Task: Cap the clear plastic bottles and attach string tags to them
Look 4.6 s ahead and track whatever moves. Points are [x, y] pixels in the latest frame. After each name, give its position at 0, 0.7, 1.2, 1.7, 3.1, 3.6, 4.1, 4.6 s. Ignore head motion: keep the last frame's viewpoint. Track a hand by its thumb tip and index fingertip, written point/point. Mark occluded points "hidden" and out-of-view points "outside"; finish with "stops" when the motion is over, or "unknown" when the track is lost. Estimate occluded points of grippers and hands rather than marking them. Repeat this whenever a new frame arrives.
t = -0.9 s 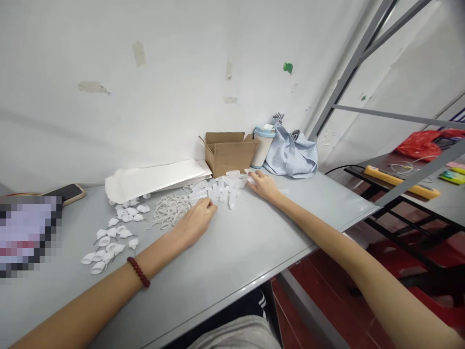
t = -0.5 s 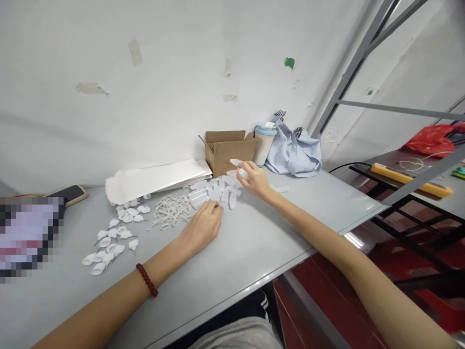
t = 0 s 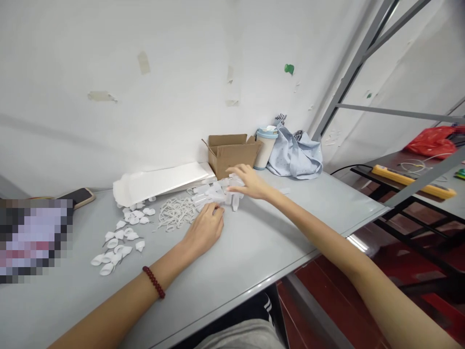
clear plastic bottle: hidden [256, 187] [238, 167] [235, 177] hidden hidden hidden hidden
pile of white caps: [125, 238] [125, 238] [125, 238] [125, 238] [125, 238] [132, 229] [138, 211] [132, 214]
left hand: [220, 216]/[225, 214] [219, 216]/[224, 214] [220, 216]/[224, 214] [223, 215]/[221, 215] [192, 206]/[182, 197] [147, 241]/[125, 213] [155, 214]/[137, 196] [144, 220]/[129, 196]
right hand: [228, 190]/[227, 173] [254, 190]/[251, 184] [241, 166]/[238, 167] [242, 173]/[240, 170] [201, 205]/[199, 199] [152, 223]/[150, 206] [156, 209]/[153, 206] [165, 202]/[154, 202]

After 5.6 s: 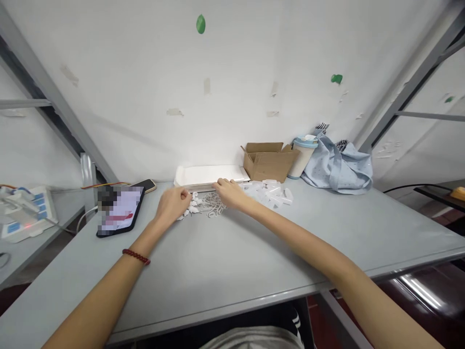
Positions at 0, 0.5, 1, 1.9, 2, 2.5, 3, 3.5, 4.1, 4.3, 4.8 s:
clear plastic bottle: hidden hidden hidden [234, 190] [234, 190] [243, 205] [239, 207] [236, 210] [237, 215] [236, 214] [238, 208]
white string tag: hidden hidden hidden hidden hidden [222, 201] [227, 207] [227, 214] [230, 210] [231, 210] [234, 200]
left hand: [188, 196]/[188, 201] [204, 203]/[205, 202] [203, 196]/[203, 198] [207, 196]/[207, 200] [207, 196]/[207, 199] [222, 202]/[219, 204] [228, 209]/[224, 214] [230, 212]/[226, 220] [238, 211]/[234, 214] [238, 213]/[235, 215] [237, 218]/[234, 203]
right hand: [225, 191]/[215, 190] [236, 204]/[227, 203] [251, 196]/[244, 196] [240, 187]/[234, 186] [241, 187]/[233, 187] [240, 208]/[237, 195] [239, 214]/[231, 197] [238, 218]/[229, 205] [235, 222]/[233, 212] [233, 222]/[237, 217] [238, 209]/[239, 206]

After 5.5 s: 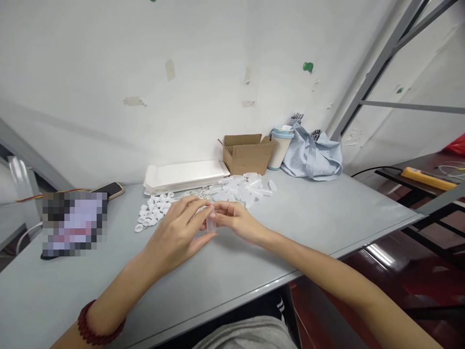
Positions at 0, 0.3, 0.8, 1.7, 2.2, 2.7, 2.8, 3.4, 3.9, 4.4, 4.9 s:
clear plastic bottle: [211, 222] [191, 232] [132, 257] stops
clear plastic bottle: hidden hidden hidden hidden hidden hidden hidden [231, 199] [217, 205] [210, 208] [214, 206]
white string tag: [211, 205] [195, 215] [147, 232] hidden hidden hidden hidden hidden hidden hidden hidden
white string tag: hidden hidden hidden hidden hidden [189, 210] [189, 207] [181, 199] [189, 196] [204, 203] [210, 200]
left hand: [210, 227]/[218, 209] [192, 241]/[197, 220] [140, 261]/[145, 240] [188, 209]/[186, 212] [190, 214]/[190, 217] [189, 212]/[190, 217] [189, 209]/[189, 213] [182, 195]/[179, 198] [191, 196]/[188, 198] [203, 206]/[205, 206] [206, 214]/[216, 206]
right hand: [208, 214]/[202, 213] [206, 223]/[197, 219] [213, 206]/[210, 209] [231, 192]/[225, 193] [240, 198]/[227, 200] [230, 202]/[232, 203] [230, 203]/[231, 205] [230, 197]/[230, 196] [214, 209]/[215, 198] [210, 216]/[203, 200] [213, 211]/[210, 200]

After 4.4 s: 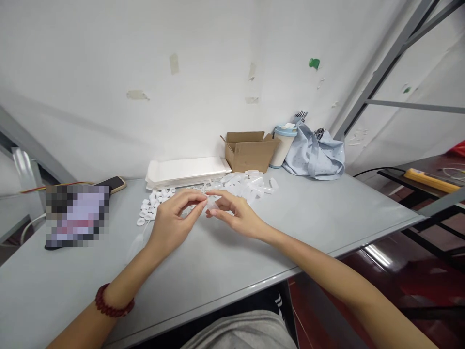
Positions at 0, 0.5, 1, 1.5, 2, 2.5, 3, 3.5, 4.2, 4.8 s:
clear plastic bottle: [211, 204] [216, 201] [216, 209] [174, 228] [145, 248] stops
clear plastic bottle: hidden hidden hidden hidden hidden hidden hidden hidden [218, 203] [224, 193]
white string tag: [206, 199] [212, 196] [214, 196] [180, 211] [159, 225] [159, 224] hidden hidden hidden hidden
white string tag: hidden hidden hidden hidden hidden hidden hidden [179, 199] [195, 196] [207, 198]
left hand: [205, 202]/[207, 202] [208, 209]/[218, 202] [215, 218]/[220, 198] [174, 239]/[180, 216] [147, 257]/[154, 235] [145, 256]/[154, 233] [176, 199]/[179, 203] [178, 198]/[179, 202] [199, 196]/[194, 194] [205, 198]/[203, 194]
right hand: [212, 212]/[205, 195] [214, 207]/[212, 196] [215, 205]/[211, 199] [217, 197]/[217, 198] [218, 199]/[218, 198] [217, 198]/[217, 199] [227, 194]/[224, 191] [232, 198]/[219, 198] [224, 205]/[216, 203] [220, 194]/[221, 189]

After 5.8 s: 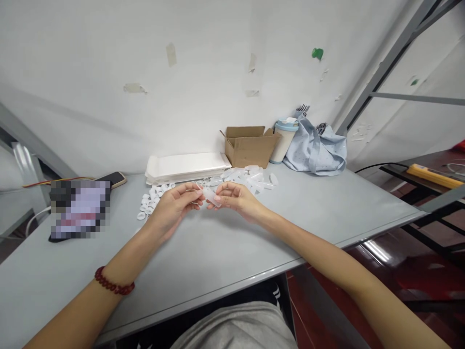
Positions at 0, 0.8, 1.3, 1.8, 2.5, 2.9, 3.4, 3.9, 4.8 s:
clear plastic bottle: [211, 197] [212, 199] [218, 198] [173, 220] [151, 237] [156, 236] stops
clear plastic bottle: hidden hidden hidden hidden hidden hidden [217, 188] [214, 186] [206, 196]
white string tag: [201, 189] [204, 193] [217, 190] [182, 203] [163, 217] hidden hidden hidden hidden
white string tag: hidden hidden hidden hidden hidden hidden [200, 192] [188, 191] [198, 195]
left hand: [203, 190]/[202, 191] [210, 199]/[212, 200] [215, 212]/[220, 194] [179, 231]/[183, 210] [155, 246]/[163, 227] [175, 218]/[175, 211] [198, 191]/[199, 197] [186, 194]/[186, 195] [200, 196]/[200, 200]
right hand: [214, 199]/[218, 195] [211, 207]/[206, 194] [210, 201]/[218, 194] [211, 197]/[214, 196] [220, 198]/[213, 192] [229, 189]/[219, 185] [222, 194]/[221, 195] [222, 187]/[222, 191] [214, 200]/[219, 193]

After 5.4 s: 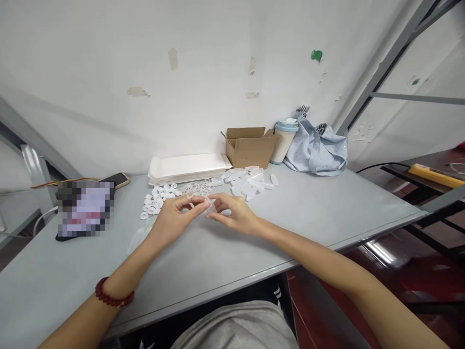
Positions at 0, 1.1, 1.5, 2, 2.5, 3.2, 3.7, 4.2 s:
clear plastic bottle: [209, 206] [175, 222] [165, 233] stops
white string tag: [206, 198] [180, 205] [171, 214] [173, 215] hidden hidden hidden hidden
white string tag: hidden hidden hidden hidden hidden [199, 199] [197, 188] [191, 182]
left hand: [210, 202]/[209, 205] [179, 232]/[180, 211] [167, 240]/[170, 223] [170, 245]/[171, 225] [193, 202]/[198, 198] [197, 204]/[197, 206] [199, 190]/[196, 191] [191, 183]/[189, 184]
right hand: [207, 217]/[204, 200] [217, 199]/[210, 186] [219, 196]/[216, 185] [218, 195]/[217, 184] [229, 184]/[228, 174] [234, 192]/[235, 186] [229, 195]/[230, 191] [224, 197]/[221, 190]

